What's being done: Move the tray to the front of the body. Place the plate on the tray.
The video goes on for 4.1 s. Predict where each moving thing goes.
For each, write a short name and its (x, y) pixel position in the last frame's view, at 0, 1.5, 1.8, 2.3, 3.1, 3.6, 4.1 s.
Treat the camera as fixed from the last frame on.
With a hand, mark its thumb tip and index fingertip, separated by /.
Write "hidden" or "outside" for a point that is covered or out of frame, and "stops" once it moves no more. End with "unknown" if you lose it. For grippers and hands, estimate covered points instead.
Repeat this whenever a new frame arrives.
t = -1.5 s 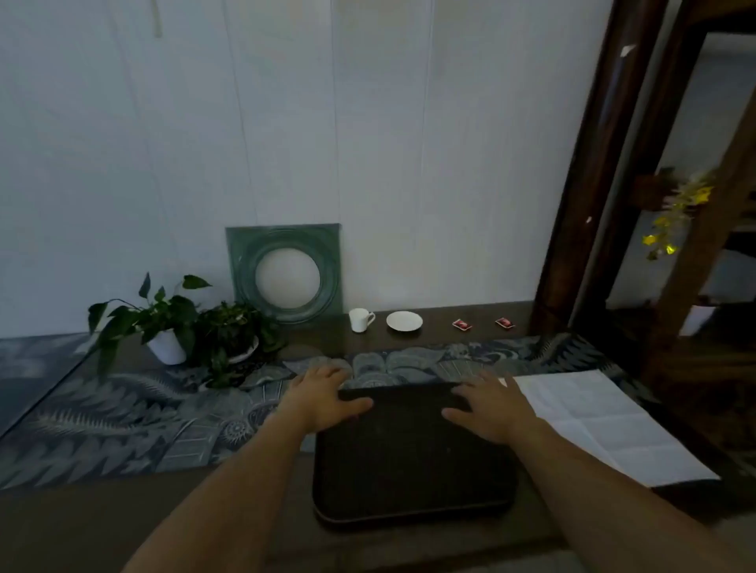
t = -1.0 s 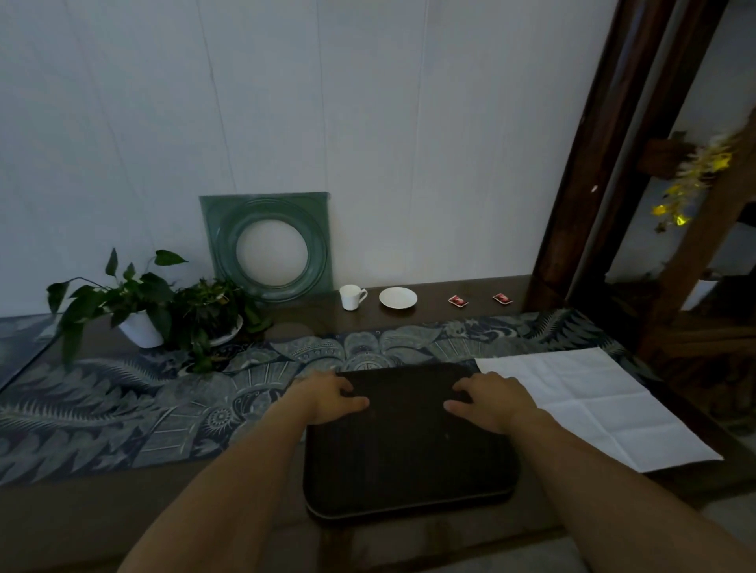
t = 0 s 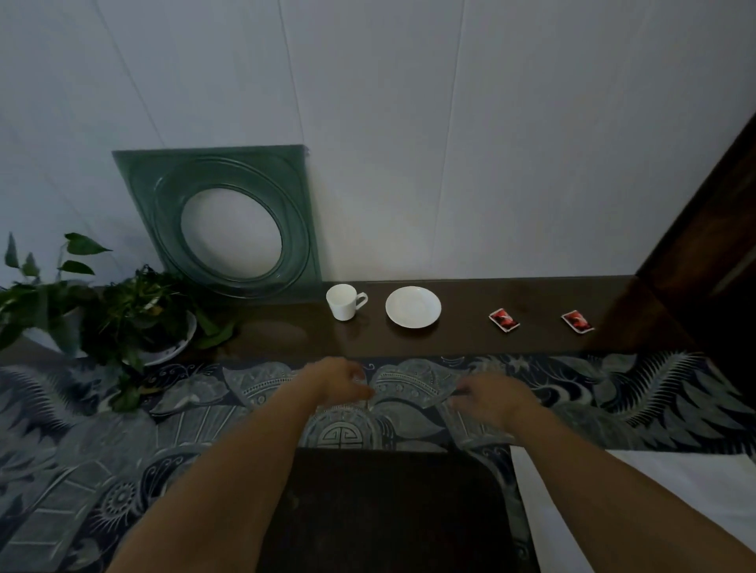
white saucer: (413, 307) (416, 313) (412, 325) (369, 405) (316, 513) stops
left hand: (375, 391)/(363, 380) (395, 335)/(389, 296) (389, 353)/(383, 309) (340, 445)/(332, 377) (272, 563)/(268, 479) (273, 559)/(269, 479) (255, 507)/(271, 474)
right hand: (448, 396)/(454, 393) (430, 335)/(440, 297) (427, 355)/(438, 310) (379, 456)/(392, 383) outside/(340, 487) (321, 571)/(342, 486) (360, 483)/(357, 464)

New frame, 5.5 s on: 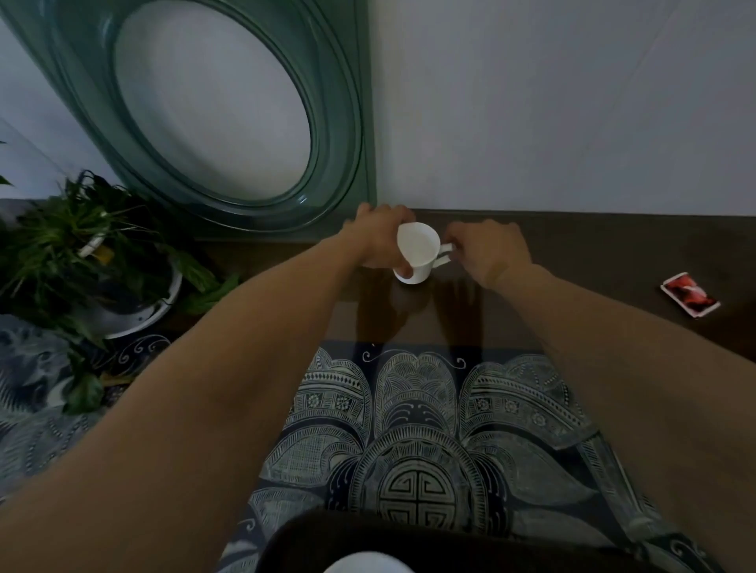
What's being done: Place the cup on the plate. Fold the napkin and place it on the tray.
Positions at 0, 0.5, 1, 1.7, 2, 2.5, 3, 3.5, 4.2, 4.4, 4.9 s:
white cup: (417, 252) (408, 292) (364, 512) outside outside outside outside outside stops
left hand: (408, 275)/(408, 221) (390, 341)/(398, 254) outside/(340, 477) outside outside outside outside outside outside outside outside
right hand: (456, 243)/(450, 245) (456, 301)/(453, 295) (424, 562)/(421, 533) outside outside outside outside outside outside outside outside

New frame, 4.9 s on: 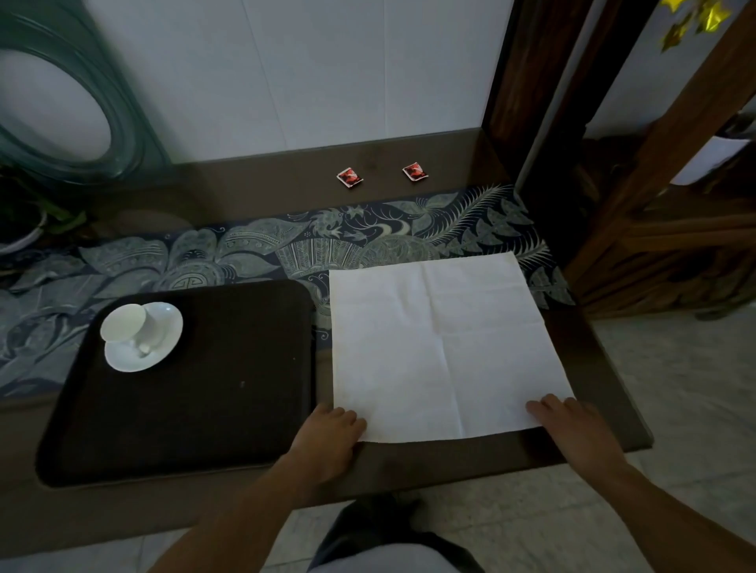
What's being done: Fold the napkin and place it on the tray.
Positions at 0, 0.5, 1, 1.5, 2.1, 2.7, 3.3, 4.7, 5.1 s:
white cloth napkin: (442, 345) (436, 342) (435, 332) (431, 333) (432, 336) (430, 327) (428, 328) (418, 319) (435, 310)
left hand: (349, 440)/(352, 427) (340, 368)/(348, 367) (330, 297)/(335, 297) (331, 267)/(334, 270) (330, 267)/(331, 268) (399, 288)/(393, 274) (405, 321)/(390, 298) (345, 300)/(336, 306) (403, 273)/(402, 270)
right hand: (554, 440)/(535, 411) (540, 361)/(540, 361) (514, 277)/(514, 277) (501, 253)/(501, 252) (501, 251)/(504, 252) (451, 282)/(450, 271) (464, 311)/(476, 284) (518, 309)/(524, 286) (523, 310)/(532, 286)

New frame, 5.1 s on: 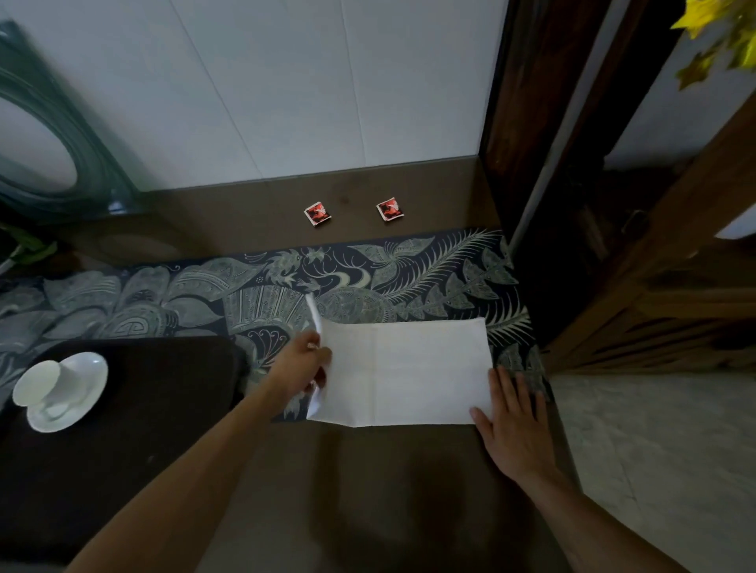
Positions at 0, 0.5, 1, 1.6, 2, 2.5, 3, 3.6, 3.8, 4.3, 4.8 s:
white cloth napkin: (396, 372) (429, 367) (433, 365) (432, 370) (428, 371) (432, 370) (435, 373) (433, 378) (433, 387) (433, 397) (430, 396)
left hand: (325, 355)/(327, 349) (468, 355)/(458, 350) (495, 370)/(479, 365) (418, 368)/(411, 339) (409, 366)/(392, 332) (397, 352)/(386, 325) (384, 326)/(386, 313) (380, 344)/(383, 334) (379, 376)/(382, 366) (382, 426)/(385, 417) (401, 399)/(396, 398)
right hand: (476, 405)/(497, 371) (503, 406)/(518, 389) (513, 405)/(519, 389) (427, 365)/(433, 338) (432, 361)/(443, 327) (461, 351)/(468, 320) (470, 323)/(456, 312) (467, 343)/(460, 332) (473, 370)/(468, 359) (479, 429)/(471, 415) (459, 398)/(457, 392)

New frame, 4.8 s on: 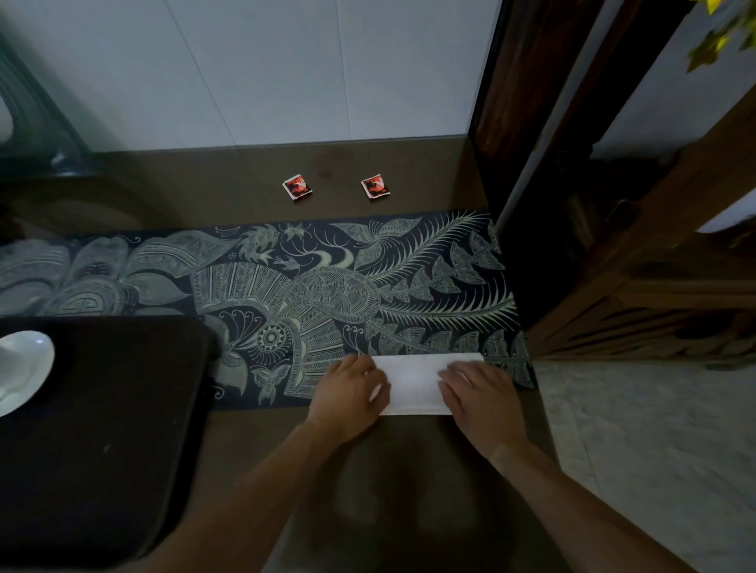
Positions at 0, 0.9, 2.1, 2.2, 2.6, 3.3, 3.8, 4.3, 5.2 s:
white cloth napkin: (416, 383) (406, 380) (357, 407) (314, 412) (83, 432) outside outside outside outside
left hand: (385, 385)/(379, 385) (367, 386)/(356, 349) (298, 361)/(298, 353) (270, 360)/(269, 351) (127, 395)/(139, 376) (19, 418)/(31, 398) (12, 476)/(21, 459) (17, 485)/(15, 473) (150, 386)/(157, 368)
right hand: (446, 385)/(443, 378) (448, 377)/(462, 341) (431, 364)/(441, 347) (407, 361)/(418, 344) (247, 362)/(261, 344) (136, 423)/(142, 391) (134, 489)/(143, 454) (135, 485)/(155, 449) (236, 374)/(260, 361)

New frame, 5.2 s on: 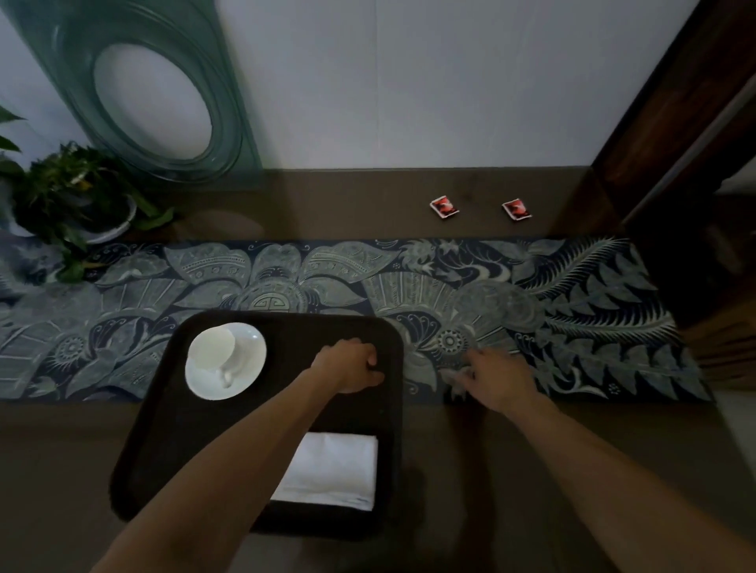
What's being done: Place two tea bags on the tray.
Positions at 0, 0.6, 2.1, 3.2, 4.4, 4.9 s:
red tea bag: (444, 207) (444, 207) (447, 212) (437, 342) (309, 376) (336, 358)
red tea bag: (516, 209) (516, 209) (522, 216) (516, 330) (335, 366) (344, 348)
left hand: (381, 375)/(373, 361) (461, 340)/(449, 331) (441, 209)/(440, 201) (433, 342)/(435, 333) (305, 371)/(302, 361) (329, 347)/(328, 340)
right hand: (456, 369)/(464, 360) (542, 328)/(546, 330) (523, 219)/(521, 207) (516, 328)/(512, 322) (340, 359)/(338, 349) (348, 343)/(346, 334)

